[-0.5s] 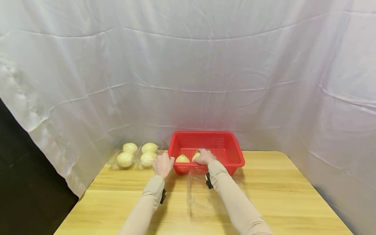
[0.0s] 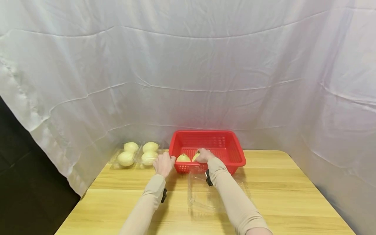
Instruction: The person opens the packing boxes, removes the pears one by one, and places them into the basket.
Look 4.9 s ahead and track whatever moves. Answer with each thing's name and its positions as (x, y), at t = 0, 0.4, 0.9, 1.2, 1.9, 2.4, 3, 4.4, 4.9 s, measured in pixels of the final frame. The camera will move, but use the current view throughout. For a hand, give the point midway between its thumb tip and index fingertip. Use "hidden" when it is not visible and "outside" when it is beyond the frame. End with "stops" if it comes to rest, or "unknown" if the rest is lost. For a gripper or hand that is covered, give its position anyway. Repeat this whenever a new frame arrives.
clear plastic clamshell box: (216, 193) (216, 193) (216, 193) (216, 193) (216, 193) (216, 193) (216, 193) (227, 194) (245, 194)
right hand: (196, 158) (195, 160) (197, 153) (197, 154) (201, 156) (205, 162) (214, 174) (229, 188) (250, 187)

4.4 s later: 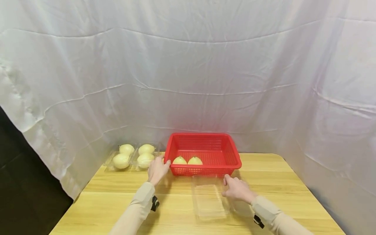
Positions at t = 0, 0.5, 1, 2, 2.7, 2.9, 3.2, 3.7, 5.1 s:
clear plastic clamshell box: (223, 196) (241, 196) (256, 194) (267, 182) (263, 174) (262, 172) (262, 171) (262, 170) (265, 165)
right hand: (225, 191) (245, 189) (260, 188) (272, 175) (262, 171) (259, 174) (257, 174) (257, 178) (251, 167)

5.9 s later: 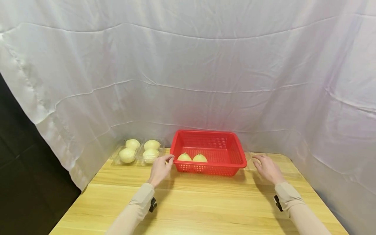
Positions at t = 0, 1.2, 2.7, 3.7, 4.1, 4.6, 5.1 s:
clear plastic clamshell box: (151, 152) (151, 153) (152, 161) (151, 170) (152, 174) (156, 183) (163, 188)
yellow pear: (151, 156) (151, 156) (152, 165) (151, 175) (153, 181) (157, 190) (163, 196)
yellow pear: (152, 145) (152, 145) (153, 153) (150, 161) (150, 166) (157, 173) (164, 178)
left hand: (175, 158) (159, 159) (153, 153) (146, 166) (146, 166) (151, 174) (159, 178)
right hand: (254, 159) (238, 167) stops

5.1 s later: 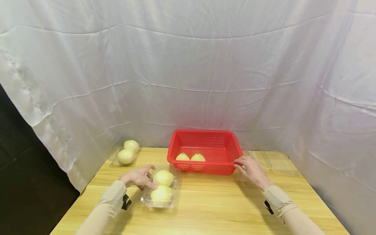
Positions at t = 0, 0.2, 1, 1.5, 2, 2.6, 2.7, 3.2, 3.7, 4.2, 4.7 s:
clear plastic clamshell box: (162, 187) (166, 190) (182, 191) (191, 190) stops
yellow pear: (162, 195) (166, 198) (183, 199) (192, 197) stops
yellow pear: (163, 178) (167, 180) (181, 181) (190, 179) stops
left hand: (157, 178) (162, 179) (177, 182) (187, 180) (185, 179) (182, 191) (183, 192) (183, 202) (182, 203) (179, 195) (180, 179)
right hand: (236, 164) (236, 164) (225, 171) (203, 191) (190, 197) (183, 197) (183, 197) (182, 197) (182, 196) (182, 193) (180, 194)

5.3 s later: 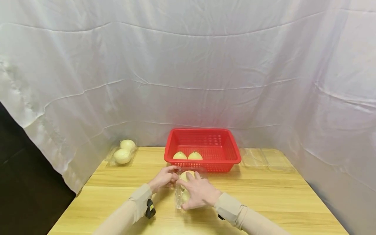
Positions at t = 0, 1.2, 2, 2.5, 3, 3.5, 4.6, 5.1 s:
clear plastic clamshell box: (191, 189) (191, 189) (190, 190) (191, 190) (195, 190) (204, 191) (212, 190) (213, 190)
right hand: (179, 194) (179, 194) (186, 187) (192, 179) (210, 172) (230, 174) (241, 186) (239, 180)

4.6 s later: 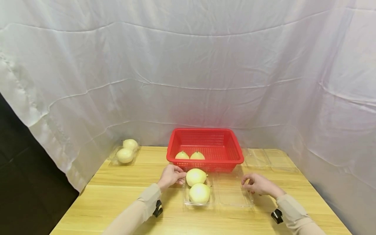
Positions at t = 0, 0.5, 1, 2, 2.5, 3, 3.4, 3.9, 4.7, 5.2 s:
yellow pear: (199, 194) (199, 194) (199, 194) (203, 192) (203, 193) (204, 192) (205, 184) (198, 172) (188, 162) (178, 143)
left hand: (187, 174) (188, 174) (201, 185) (209, 194) (211, 192) (209, 188) (209, 180) (203, 168) (192, 151) (182, 137)
right hand: (243, 186) (241, 181) (234, 167) (227, 163) stops

